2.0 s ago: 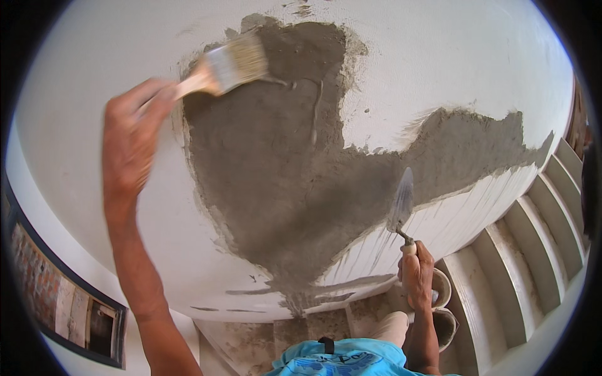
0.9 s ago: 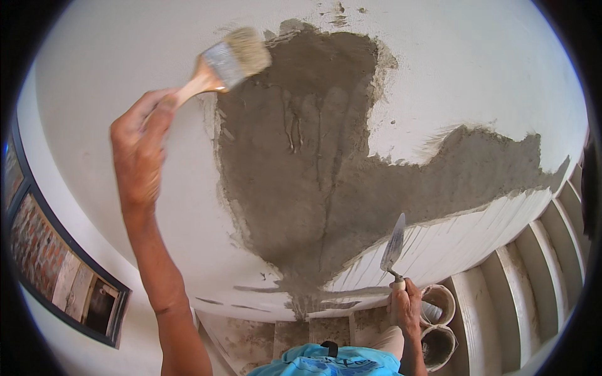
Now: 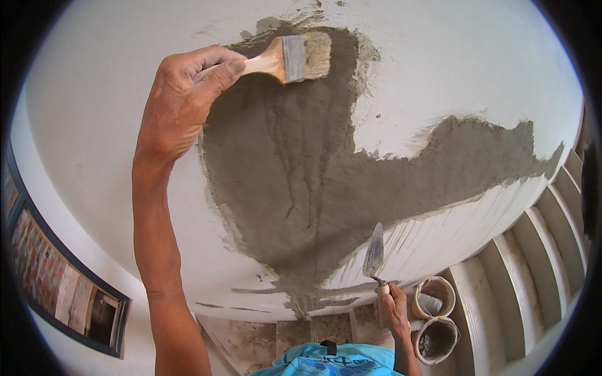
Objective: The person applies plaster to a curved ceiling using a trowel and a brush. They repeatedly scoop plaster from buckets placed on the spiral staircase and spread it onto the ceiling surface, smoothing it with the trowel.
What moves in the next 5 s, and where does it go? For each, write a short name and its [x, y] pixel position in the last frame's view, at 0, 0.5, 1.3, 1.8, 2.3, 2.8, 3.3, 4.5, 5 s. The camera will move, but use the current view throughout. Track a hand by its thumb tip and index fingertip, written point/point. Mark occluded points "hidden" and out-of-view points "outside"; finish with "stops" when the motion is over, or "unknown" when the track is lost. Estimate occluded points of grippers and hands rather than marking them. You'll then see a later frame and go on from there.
wide paintbrush with wooden handle: [288, 59] [308, 51] [215, 212] [212, 110] [220, 154] [258, 245] [237, 223] [262, 154] [301, 246]
metal trowel with wooden handle: [373, 263] [377, 266] [374, 271] [351, 280] [349, 287] [356, 289] [352, 291] [350, 291] [357, 290]
left hand: [236, 57]/[233, 67] [254, 51]/[250, 54] [185, 225]/[193, 232] [181, 153]/[191, 151] [187, 191]/[201, 190] [232, 255]/[239, 262] [219, 244]/[230, 249] [235, 197]/[254, 201] [282, 262]/[286, 271]
right hand: [385, 294]/[381, 294] [385, 296]/[383, 299] [382, 297]/[381, 302] [365, 308]/[364, 308] [366, 315]/[367, 310] [370, 317]/[372, 317] stops

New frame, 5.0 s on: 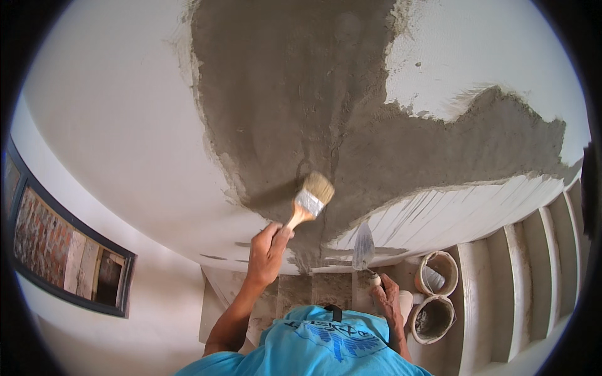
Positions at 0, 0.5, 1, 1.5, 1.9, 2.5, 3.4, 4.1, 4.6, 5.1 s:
wide paintbrush with wooden handle: [308, 205] [337, 96] [324, 146] [298, 211] [300, 233] [298, 246] [236, 228] [243, 271] [246, 271] [246, 276]
metal trowel with wooden handle: [363, 256] [360, 257] [362, 255] [362, 257] [359, 262] [359, 263] [439, 330] [431, 326] [424, 318] [419, 320]
left hand: [286, 223]/[290, 233] [312, 142]/[317, 156] [298, 186]/[305, 197] [281, 237]/[286, 244] [286, 248]/[289, 257] [288, 256]/[283, 261] [236, 251]/[239, 258] [236, 271]/[233, 280] [239, 273]/[234, 282] [240, 276]/[235, 285]
right hand: [374, 288]/[375, 287] [370, 290]/[373, 289] [374, 287]/[377, 287] [373, 288]/[376, 286] [371, 292]/[372, 291] [371, 292]/[375, 290] [438, 335]/[437, 331] [426, 342]/[422, 346] [420, 328]/[421, 330] [417, 328]/[421, 328]

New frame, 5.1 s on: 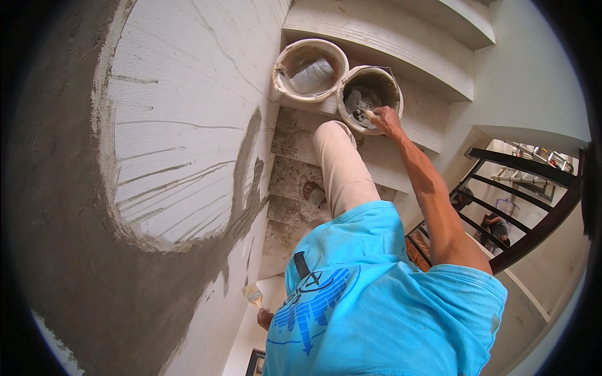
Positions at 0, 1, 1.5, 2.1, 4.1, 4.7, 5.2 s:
wide paintbrush with wooden handle: [255, 297] [264, 272] [281, 269] [301, 271] stops
metal trowel with wooden handle: [362, 111] [306, 143] [191, 309] [148, 354] [146, 343] [146, 333] [130, 331]
left hand: [254, 304]/[263, 307] [270, 284]/[278, 285] [292, 276]/[299, 274] [308, 273]/[313, 271] stops
right hand: [372, 119]/[374, 112] [347, 168]/[335, 145] [230, 310]/[207, 298] [181, 370]/[177, 342] [173, 360]/[182, 333] [182, 340]/[180, 331] [174, 339]/[173, 330]

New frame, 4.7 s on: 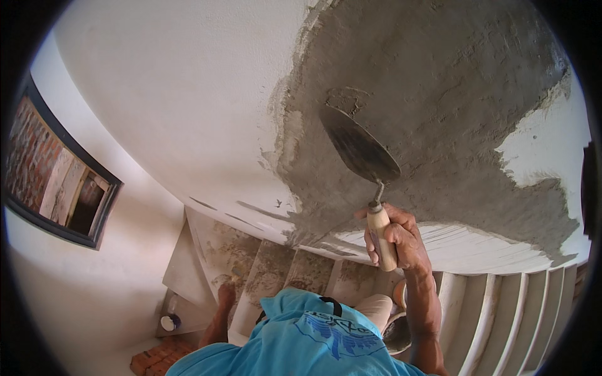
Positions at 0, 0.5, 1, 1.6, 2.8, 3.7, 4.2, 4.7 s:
wide paintbrush with wooden handle: [231, 280] [235, 283] [237, 279] [236, 278] [239, 274] [236, 280] [236, 274] [240, 271]
metal trowel with wooden handle: [370, 163] [402, 161] [396, 152] [424, 151] [383, 149] [432, 165] [412, 197] [444, 169]
right hand: [385, 232]/[361, 214] [402, 232]/[377, 215] [401, 217]/[373, 206] [424, 220]/[391, 205] [398, 218]/[366, 202] [427, 236]/[392, 213] [406, 267]/[387, 241] [438, 233]/[422, 211]

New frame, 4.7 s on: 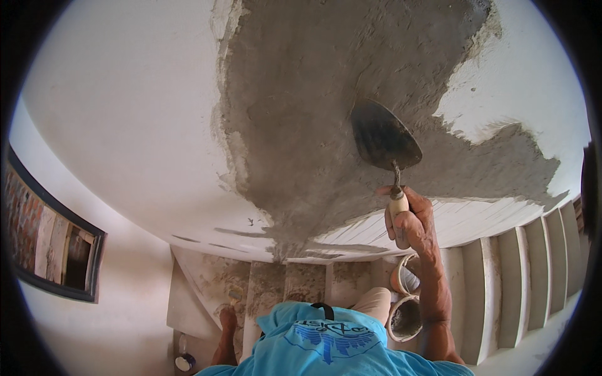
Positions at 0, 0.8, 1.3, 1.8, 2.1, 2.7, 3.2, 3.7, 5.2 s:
metal trowel with wooden handle: [390, 149] [388, 147] [433, 139] [409, 125] [395, 133] [388, 138] [428, 127] [449, 107] [402, 124]
right hand: [398, 212]/[381, 195] [405, 211]/[383, 201] [429, 201]/[408, 184] [423, 187]/[400, 178] [413, 200]/[392, 187] [408, 200]/[388, 191] [432, 193]/[408, 182] [450, 180]/[426, 166] [419, 195]/[411, 171]

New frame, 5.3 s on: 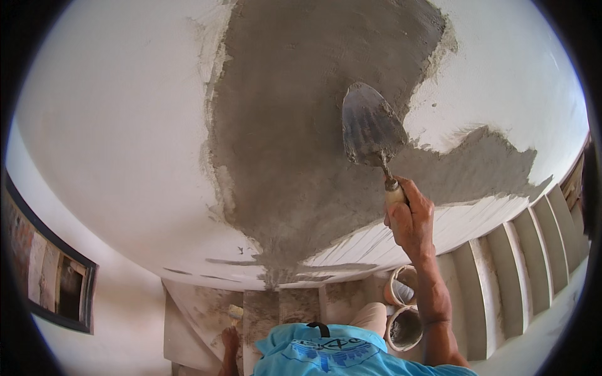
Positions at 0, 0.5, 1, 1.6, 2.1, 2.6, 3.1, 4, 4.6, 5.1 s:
metal trowel with wooden handle: [376, 141] [344, 152] [360, 139] [366, 111] [358, 137] [349, 156] [353, 151] [386, 93] [366, 126] [359, 130]
right hand: [395, 206]/[387, 184] [371, 211]/[367, 194] [389, 202]/[378, 189] [404, 176]/[389, 168] [402, 196]/[392, 191] [397, 196]/[391, 197] [403, 192]/[396, 192] [425, 156]/[414, 154] [405, 182]/[402, 175] [389, 194]/[389, 185]

